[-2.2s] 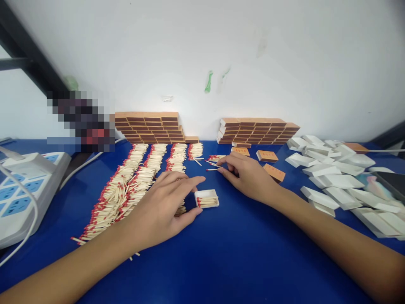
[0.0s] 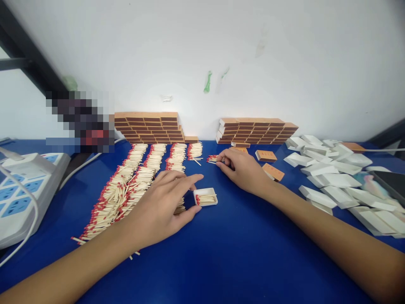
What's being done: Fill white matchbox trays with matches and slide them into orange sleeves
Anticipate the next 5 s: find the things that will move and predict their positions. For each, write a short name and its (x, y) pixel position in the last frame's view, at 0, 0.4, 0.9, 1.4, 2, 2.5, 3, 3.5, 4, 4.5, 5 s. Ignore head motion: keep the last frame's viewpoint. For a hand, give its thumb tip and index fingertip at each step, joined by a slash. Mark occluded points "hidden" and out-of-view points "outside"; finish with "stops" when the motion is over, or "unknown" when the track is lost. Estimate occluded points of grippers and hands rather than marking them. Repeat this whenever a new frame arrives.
red-tipped match: hidden hidden (212, 165) (201, 189) hidden hidden hidden hidden hidden hidden hidden
red-tipped match: hidden hidden hidden hidden hidden (215, 163) (214, 164) (210, 170) hidden hidden hidden
red-tipped match: hidden hidden hidden hidden hidden hidden hidden hidden hidden (212, 165) (203, 192)
right hand: (220, 163)/(220, 165) (219, 163)/(217, 163) (218, 164)/(221, 168) (211, 188)/(210, 192) (222, 162)/(219, 163) (222, 164)/(224, 167) (222, 165)/(224, 168) (218, 171)/(221, 174) (221, 164)/(220, 162) (218, 164)/(217, 166) (209, 187)/(211, 190)

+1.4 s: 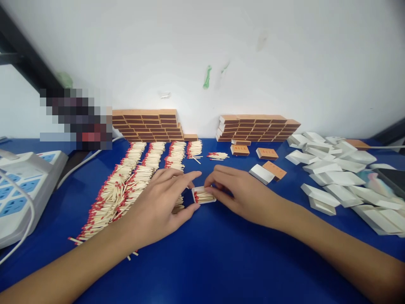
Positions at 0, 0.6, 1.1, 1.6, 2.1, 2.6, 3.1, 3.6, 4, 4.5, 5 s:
red-tipped match: hidden hidden (214, 162) (214, 163) (210, 169) hidden hidden hidden hidden hidden hidden
red-tipped match: hidden hidden hidden hidden hidden hidden (212, 164) (202, 192) hidden hidden hidden
right hand: (211, 187)/(209, 191) (222, 161)/(219, 161) (222, 163)/(224, 165) (222, 164)/(224, 166) (218, 170)/(221, 173) (221, 163)/(220, 161) (218, 163)/(217, 165) (209, 186)/(211, 189) (225, 158)/(224, 159) (224, 160)/(225, 165) (220, 166)/(221, 170)

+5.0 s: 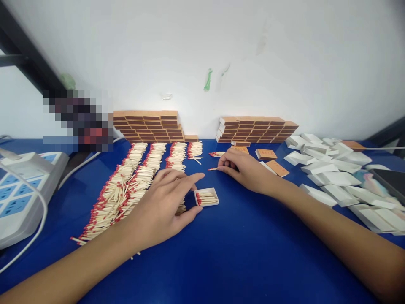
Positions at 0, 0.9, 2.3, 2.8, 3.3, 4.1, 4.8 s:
red-tipped match: hidden hidden hidden (217, 160) (213, 167) (211, 172) (208, 180)
right hand: (220, 166)/(221, 170) (227, 159)/(226, 159) (224, 159)/(225, 162) (224, 160)/(225, 163) (222, 166)/(224, 170) (220, 172)/(222, 176) (217, 178)/(220, 181)

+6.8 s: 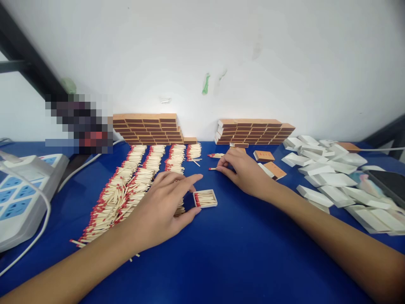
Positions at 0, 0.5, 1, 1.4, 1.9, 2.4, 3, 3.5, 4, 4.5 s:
red-tipped match: hidden hidden hidden hidden hidden hidden hidden (214, 160) (214, 164) (211, 168)
right hand: (218, 166)/(221, 169) (212, 180)/(211, 183) (222, 161)/(218, 160) (222, 162)/(218, 163) (219, 167)/(222, 170) (219, 168)/(223, 172) (212, 179)/(213, 182) (221, 160)/(221, 164) (219, 164)/(223, 167) (216, 167)/(220, 172)

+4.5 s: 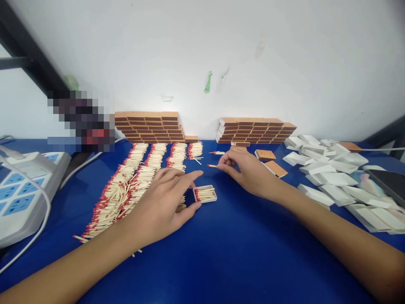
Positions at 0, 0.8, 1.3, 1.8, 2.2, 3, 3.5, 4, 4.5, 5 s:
white matchbox tray with matches: (205, 194) (207, 196) (207, 200) (208, 201) (209, 201) (207, 197) (208, 198) (208, 196) (204, 183) (203, 180)
orange matchbox sleeve: (277, 169) (277, 169) (277, 169) (277, 169) (277, 169) (277, 169) (277, 169) (255, 174) (231, 180) (222, 177)
red-tipped match: (213, 166) (202, 176) (202, 176) (202, 176) (200, 176) (208, 190) hidden hidden hidden hidden
left hand: (197, 201)/(205, 174) (197, 202)/(205, 175) (197, 203)/(205, 178) (201, 205)/(204, 199) (202, 207)/(204, 204) (199, 204)/(200, 193) (202, 206)/(205, 198) (201, 203)/(204, 197) (193, 192)/(197, 168) (196, 190)/(193, 166)
right hand: (218, 166)/(221, 170) (213, 186)/(214, 190) (210, 193)/(209, 194) (211, 194)/(212, 197) (208, 180)/(208, 180) (215, 189)/(218, 192) (263, 152)/(273, 156) unknown

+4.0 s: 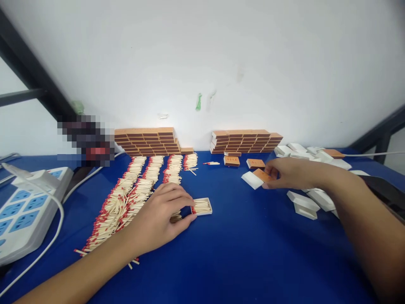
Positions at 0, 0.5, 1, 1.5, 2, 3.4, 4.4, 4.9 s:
white matchbox tray with matches: (201, 207) (197, 194) (197, 192) (191, 195) hidden hidden hidden hidden
orange matchbox sleeve: (242, 185) (221, 191) (213, 189) (202, 192) (200, 211) (275, 132) stops
empty white matchbox tray: hidden hidden hidden hidden hidden (299, 155) (242, 167) (204, 208)
left hand: (195, 214)/(198, 207) (188, 203)/(191, 181) (190, 202)/(187, 179) (196, 207)/(188, 180) (199, 227)/(193, 187) (189, 206)/(197, 194) (190, 208)/(196, 197) (199, 223)/(203, 210)

